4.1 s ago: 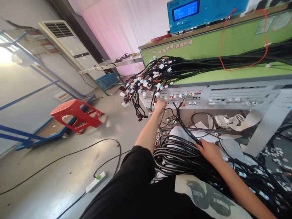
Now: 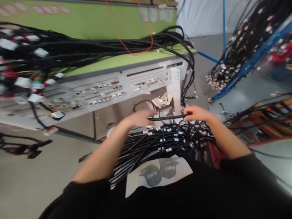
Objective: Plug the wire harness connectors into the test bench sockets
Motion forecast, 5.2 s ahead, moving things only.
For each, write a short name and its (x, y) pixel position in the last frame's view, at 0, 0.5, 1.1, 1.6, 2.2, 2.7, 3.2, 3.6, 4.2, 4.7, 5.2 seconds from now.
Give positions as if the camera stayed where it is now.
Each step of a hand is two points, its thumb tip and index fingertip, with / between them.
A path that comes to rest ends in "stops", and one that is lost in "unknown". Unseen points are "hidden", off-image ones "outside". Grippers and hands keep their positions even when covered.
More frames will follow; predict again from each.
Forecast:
black wire harness: (169, 117) (176, 121) (174, 114) (174, 114) (175, 115) (174, 116) (174, 119) (168, 123) (156, 131) stops
white and blue label sticker: hidden hidden hidden hidden (177, 80) (177, 79) (190, 92) (185, 115) (160, 128) stops
white label backing strip: (176, 90) (176, 90) (174, 87) (176, 85) (176, 85) (176, 82) (174, 85) stops
left hand: (157, 124)/(158, 117) (178, 119)/(180, 122) (174, 111)/(176, 116) (175, 111)/(177, 117) (176, 112)/(177, 118) (176, 113)/(177, 118) (176, 116)/(177, 121) (163, 125)/(160, 129) (151, 134)/(155, 137) (153, 135)/(154, 138) (150, 134)/(151, 136)
right hand: (184, 119)/(186, 117) (184, 102)/(184, 101) (176, 81)/(180, 76) (177, 80)/(178, 77) (178, 80)/(178, 77) (180, 80)/(178, 81) (194, 92)/(194, 92) (190, 110)/(192, 110) (159, 121)/(160, 120) (155, 121)/(154, 120) (157, 120)/(155, 120)

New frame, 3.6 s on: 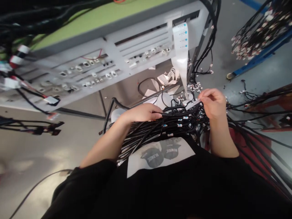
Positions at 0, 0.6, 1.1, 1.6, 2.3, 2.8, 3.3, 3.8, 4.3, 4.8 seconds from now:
black wire harness: (170, 114) (153, 124) (153, 125) (153, 124) (157, 122) (161, 117) (166, 111) (167, 111) (168, 113) (173, 106)
white and blue label sticker: (193, 105) (157, 122) (154, 120) (154, 121) (153, 118) (151, 110) (159, 111) (159, 117) (157, 115) (162, 107)
left hand: (162, 116)/(160, 120) (147, 128)/(153, 131) (150, 128)/(151, 131) (146, 126)/(148, 129) (152, 125)/(150, 129) (155, 120)/(151, 121) (158, 115)/(159, 110) (162, 116)/(159, 119) (166, 115)/(156, 119) (168, 110)/(166, 109)
right hand: (201, 98)/(204, 97) (156, 113)/(157, 112) (152, 112)/(151, 111) (152, 112)/(150, 112) (151, 109)/(149, 109) (168, 110)/(170, 114) (174, 108)/(179, 114) (174, 108)/(179, 114) (175, 109)/(180, 116) (179, 102)/(181, 111)

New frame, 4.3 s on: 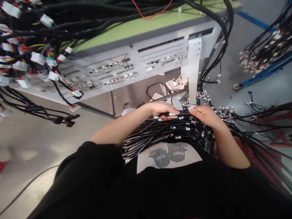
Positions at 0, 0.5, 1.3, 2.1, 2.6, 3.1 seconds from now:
black wire harness: (182, 114) (186, 108) (186, 118) (176, 102) (214, 102) (165, 120)
white and blue label sticker: (173, 114) (177, 107) (180, 118) (182, 101) (280, 88) hidden
left hand: (182, 114)/(171, 118) (182, 111)/(179, 110) (179, 120)/(182, 120) (140, 100)/(140, 101) (141, 125)/(139, 121) (138, 141)/(137, 133)
right hand: (189, 110)/(191, 118) (193, 105)/(192, 114) (197, 115)/(198, 121) (206, 98)/(205, 109) outside (210, 121)/(209, 121)

